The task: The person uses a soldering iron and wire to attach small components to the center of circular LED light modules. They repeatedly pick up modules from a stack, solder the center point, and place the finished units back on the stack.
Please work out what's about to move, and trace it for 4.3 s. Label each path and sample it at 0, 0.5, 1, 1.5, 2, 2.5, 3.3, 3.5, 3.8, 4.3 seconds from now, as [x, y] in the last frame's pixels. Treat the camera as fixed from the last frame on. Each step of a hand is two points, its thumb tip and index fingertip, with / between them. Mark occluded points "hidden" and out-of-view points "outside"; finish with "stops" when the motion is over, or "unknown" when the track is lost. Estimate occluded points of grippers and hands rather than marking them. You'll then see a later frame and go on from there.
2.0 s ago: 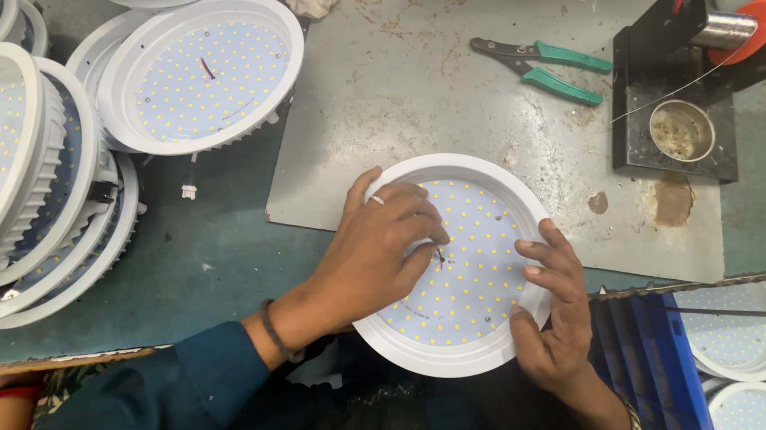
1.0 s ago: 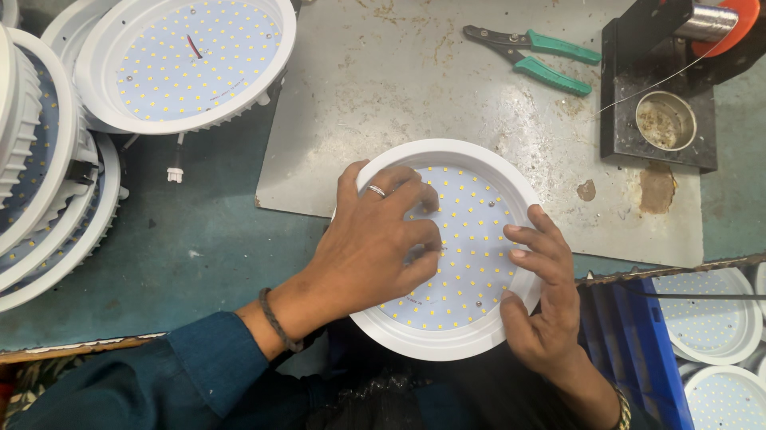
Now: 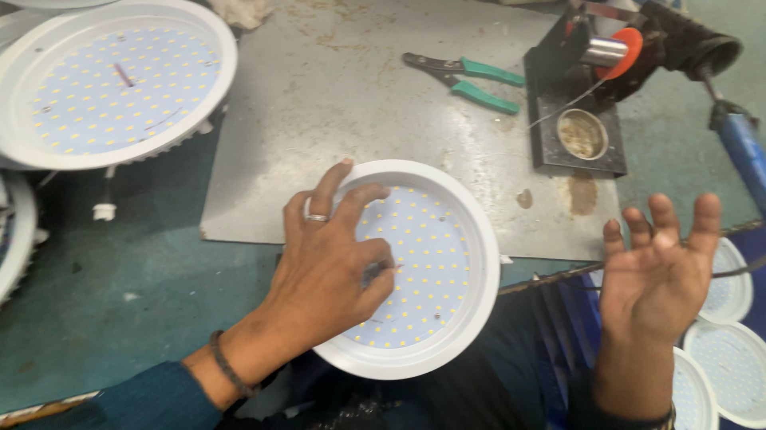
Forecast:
round white LED light module: [395, 269] [381, 272] [380, 264] [377, 256] [389, 266] stops
blue-handled soldering iron: [735, 134] [731, 141] outside [668, 259] [669, 287] [548, 284] [534, 296] [543, 294] [534, 291] [544, 293]
left hand: [387, 279]/[378, 279] [384, 273]/[374, 269] [379, 269]/[368, 266] [371, 267]/[365, 260] [380, 271]/[373, 260] [380, 267]/[379, 259] [376, 272]/[374, 268] stops
right hand: [658, 245]/[701, 210] [706, 119]/[747, 101] outside [697, 255]/[675, 268] [727, 285]/[689, 294] [584, 280]/[573, 283] [556, 289]/[557, 285] [572, 290]/[567, 288] [562, 285]/[559, 282] [572, 287]/[566, 287]

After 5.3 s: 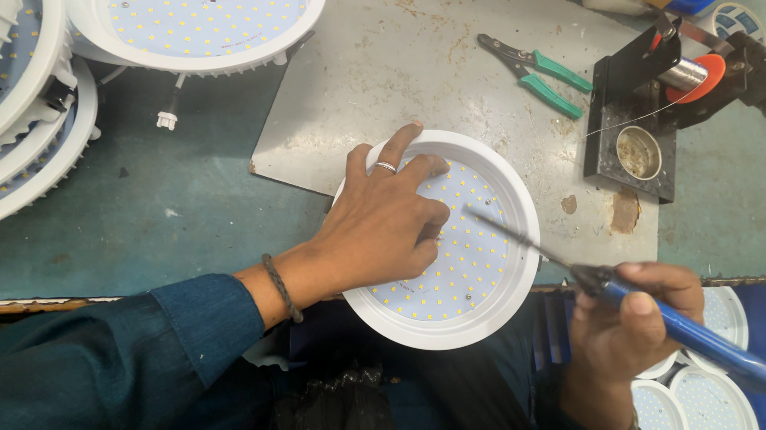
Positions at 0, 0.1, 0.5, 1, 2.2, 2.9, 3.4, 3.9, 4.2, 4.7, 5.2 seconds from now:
round white LED light module: [436, 239] [436, 237] [437, 237] [406, 225] [422, 226] [425, 227] [422, 227] [424, 222] [426, 221] [426, 234] [428, 239]
blue-handled soldering iron: [608, 287] [605, 260] [581, 242] [611, 243] [554, 212] [556, 214] outside outside stops
green-handled wire stripper: [533, 70] [533, 70] [533, 70] [533, 70] [533, 70] [533, 70] [533, 70] [533, 70] [533, 70] [536, 37] [654, 164]
left hand: [421, 245]/[424, 242] [420, 244]/[423, 241] [381, 338]/[378, 297] [361, 233]/[338, 215] [423, 241]/[420, 235] [414, 238]/[405, 237] [420, 231]/[411, 228] [421, 224]/[417, 217] [425, 225]/[419, 220] [428, 234]/[434, 227] [430, 228]/[427, 231]
right hand: [645, 298]/[634, 276] [623, 303]/[627, 250] [546, 286]/[574, 256] [578, 294]/[601, 259] [496, 262]/[543, 236] [498, 261]/[545, 238] outside outside/[765, 111] [582, 89]/[571, 46] [541, 68]/[540, 17] [692, 136]/[627, 156]

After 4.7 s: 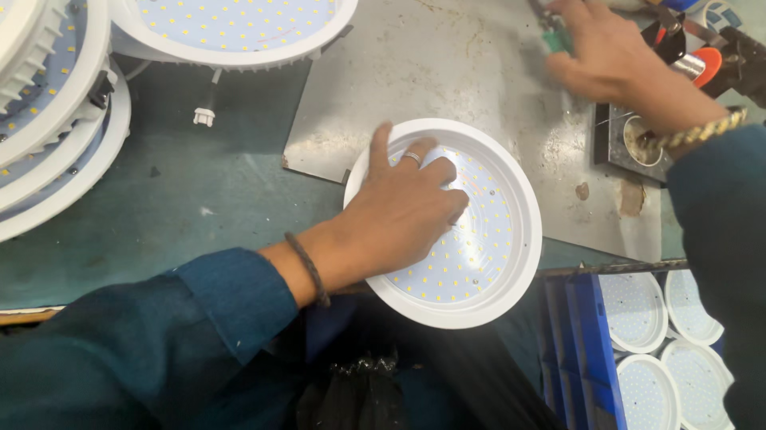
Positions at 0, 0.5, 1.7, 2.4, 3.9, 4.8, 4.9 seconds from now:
round white LED light module: [443, 223] [446, 228] [457, 237] [461, 232] [454, 229] [464, 231] [464, 231]
green-handled wire stripper: [553, 29] [676, 157] [602, 293] [577, 290] [629, 320] [557, 268] [553, 267]
left hand: [446, 224]/[451, 217] [448, 217]/[445, 220] [459, 233]/[453, 231] [461, 239]/[459, 232] [464, 233]/[455, 226] stops
right hand: [555, 61]/[556, 9] [710, 130]/[645, 148] [589, 336]/[542, 287] [589, 317]/[523, 294] [660, 375]/[578, 284] [555, 299]/[540, 288] [554, 300]/[540, 285]

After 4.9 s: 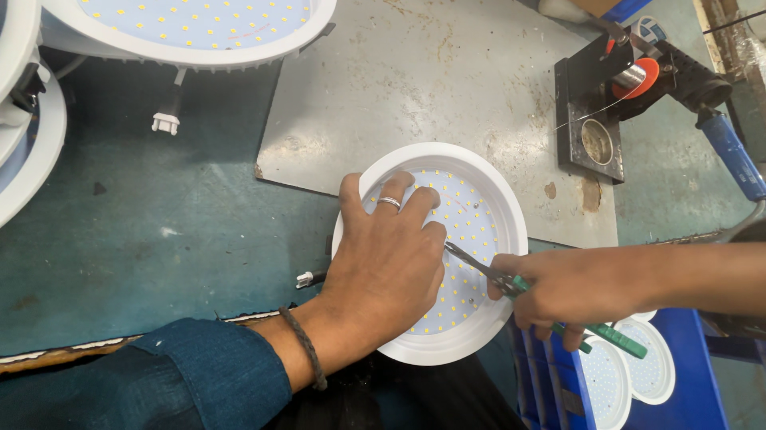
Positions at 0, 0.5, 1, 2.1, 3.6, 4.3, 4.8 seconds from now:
green-handled wire stripper: [517, 287] [513, 292] [513, 294] [514, 305] [517, 310] [520, 300] [523, 299]
right hand: [517, 320]/[500, 300] [518, 321]/[497, 305] [516, 316]/[501, 306] [501, 333]/[477, 306] [525, 345]/[492, 299] [514, 326]/[495, 294] [530, 333]/[496, 286]

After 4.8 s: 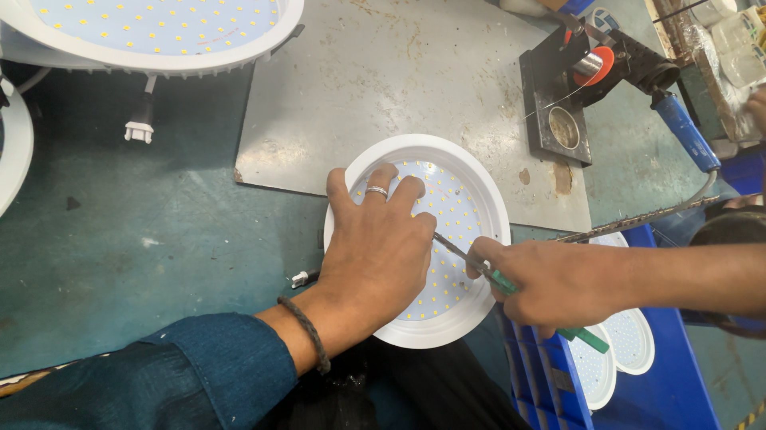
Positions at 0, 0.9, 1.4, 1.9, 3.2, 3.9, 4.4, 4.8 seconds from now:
round white LED light module: [418, 241] [415, 244] [414, 244] [414, 243] [418, 242] [448, 242] [413, 220] [417, 220]
green-handled wire stripper: [503, 282] [502, 274] [500, 273] [498, 273] [491, 267] [502, 257] [497, 215] [517, 129]
left hand: [419, 241]/[415, 238] [412, 244]/[412, 240] [413, 242]/[410, 239] [417, 243]/[410, 238] [425, 247]/[423, 245] [434, 211]/[443, 202] [410, 230]/[411, 226] [410, 227]/[406, 224]
right hand: [512, 312]/[477, 273] [521, 300]/[482, 258] [524, 291]/[488, 254] [524, 291]/[491, 256] [508, 302]/[472, 264] [519, 287]/[466, 247] [512, 244]/[476, 196] [523, 149]/[519, 100]

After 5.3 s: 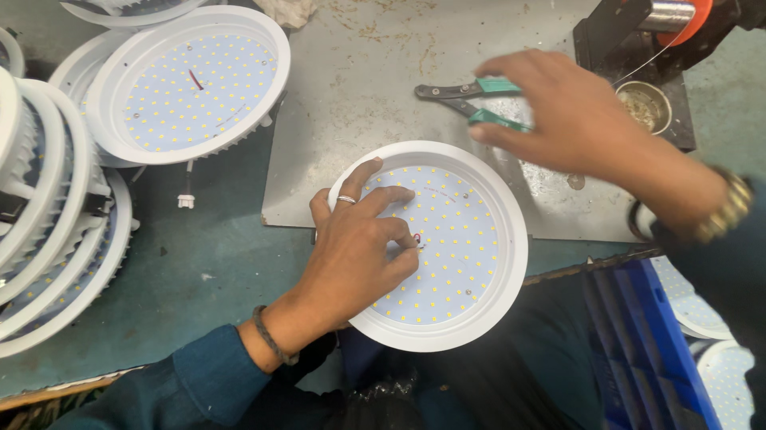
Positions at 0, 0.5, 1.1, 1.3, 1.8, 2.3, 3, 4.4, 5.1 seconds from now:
round white LED light module: [426, 246] [417, 241] [419, 235] [414, 243] [412, 243] [411, 247] [406, 246] [421, 242] [420, 241]
blue-handled soldering iron: outside outside outside [764, 226] outside [755, 220] [714, 207] [548, 274] [548, 277]
left hand: [409, 256]/[405, 259] [410, 251]/[402, 253] [412, 248]/[400, 251] [419, 245]/[410, 244] [413, 251]/[405, 246] [412, 248]/[405, 245] [412, 253]/[403, 246] stops
right hand: [480, 134]/[486, 71] outside outside outside outside/[762, 223] outside/[753, 220] [744, 202]/[725, 217] [604, 268]/[587, 269] [605, 270]/[590, 269]

